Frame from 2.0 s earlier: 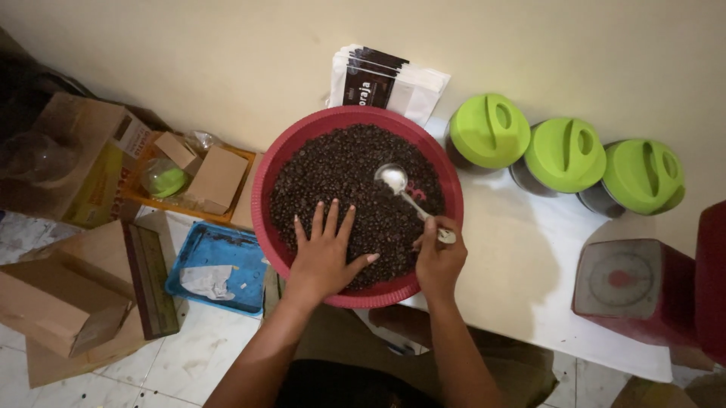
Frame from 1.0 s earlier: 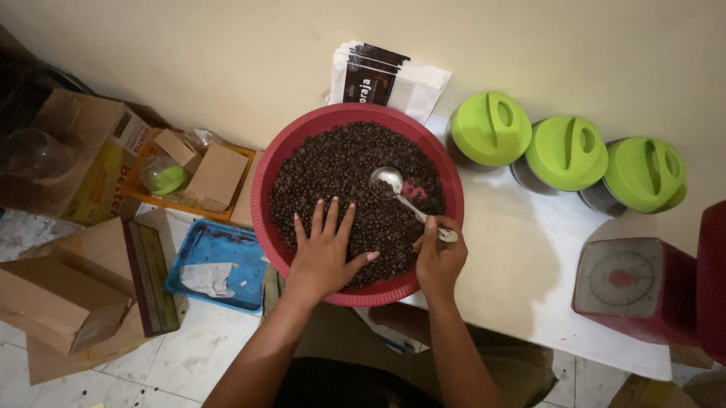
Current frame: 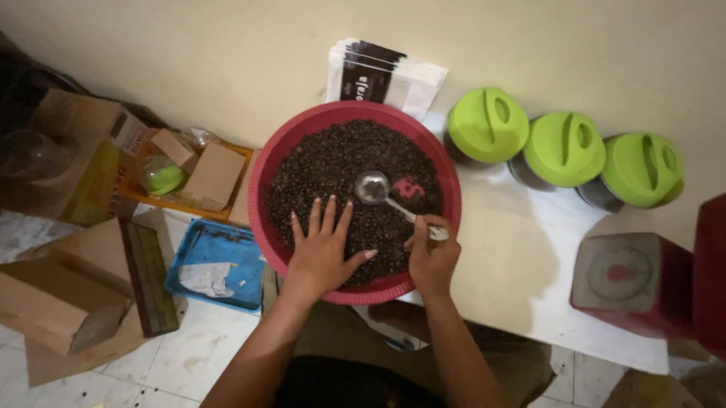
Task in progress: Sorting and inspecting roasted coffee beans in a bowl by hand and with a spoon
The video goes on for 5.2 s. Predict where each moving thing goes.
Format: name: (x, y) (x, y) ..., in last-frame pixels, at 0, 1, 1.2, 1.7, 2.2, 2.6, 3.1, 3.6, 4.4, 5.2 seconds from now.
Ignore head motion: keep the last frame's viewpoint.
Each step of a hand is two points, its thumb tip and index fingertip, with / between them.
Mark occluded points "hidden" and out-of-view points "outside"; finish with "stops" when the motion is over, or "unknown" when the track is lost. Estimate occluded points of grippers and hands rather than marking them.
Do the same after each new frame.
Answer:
metal spoon: (397, 206) (406, 208) (417, 216) (534, 250) outside outside (482, 232) (412, 210) (396, 213) (398, 212)
left hand: (373, 253)/(349, 206) (373, 256)/(351, 208) (375, 255)/(356, 208) (437, 271)/(430, 222) (446, 280)/(443, 236) (427, 279)/(425, 233) (400, 267)/(384, 220) (379, 255)/(345, 205) stops
right hand: (422, 220)/(421, 222) (435, 217)/(428, 222) (450, 229)/(441, 232) (580, 279)/(562, 281) outside outside (508, 270)/(501, 261) (425, 223)/(423, 224) (419, 219)/(415, 224) (420, 222)/(416, 226)

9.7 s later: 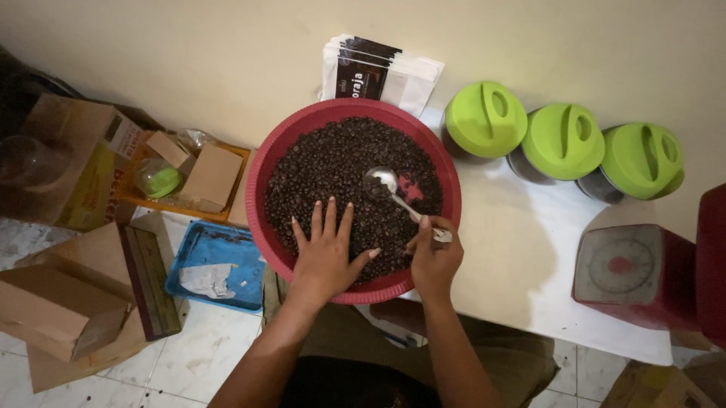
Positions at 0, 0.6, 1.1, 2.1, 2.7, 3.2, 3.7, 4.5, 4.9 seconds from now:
metal spoon: (403, 204) (402, 203) (403, 203) (524, 235) outside outside (482, 219) (391, 207) (401, 207)
left hand: (377, 251)/(350, 206) (378, 252)/(350, 207) (378, 252)/(351, 206) (451, 265)/(436, 215) (473, 271)/(466, 225) (447, 265)/(439, 220) (389, 251)/(368, 208) (377, 249)/(351, 203) (376, 249)/(351, 204)
right hand: (425, 220)/(422, 220) (426, 219)/(422, 221) (429, 220)/(425, 219) (559, 261)/(552, 260) outside outside (505, 246)/(498, 239) (409, 208)/(405, 213) (423, 213)/(419, 219)

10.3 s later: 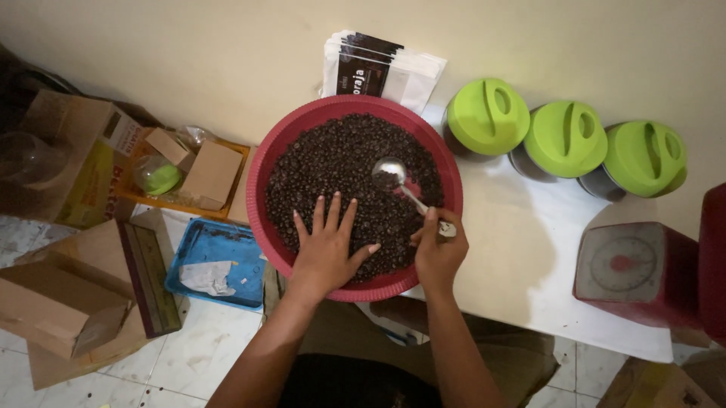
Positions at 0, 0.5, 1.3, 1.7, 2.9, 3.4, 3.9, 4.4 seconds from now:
metal spoon: (411, 196) (411, 196) (407, 200) (408, 199) (431, 212) (555, 250) outside outside
left hand: (377, 248)/(353, 202) (377, 247)/(354, 203) (376, 247)/(353, 202) (376, 246)/(354, 201) (381, 249)/(363, 203) (457, 273)/(449, 223) (463, 283)/(463, 235) (430, 268)/(426, 221)
right hand: (436, 210)/(430, 213) (433, 211)/(430, 213) (430, 212)/(427, 214) (430, 214)/(427, 215) (457, 226)/(452, 227) (588, 281)/(586, 283) outside outside

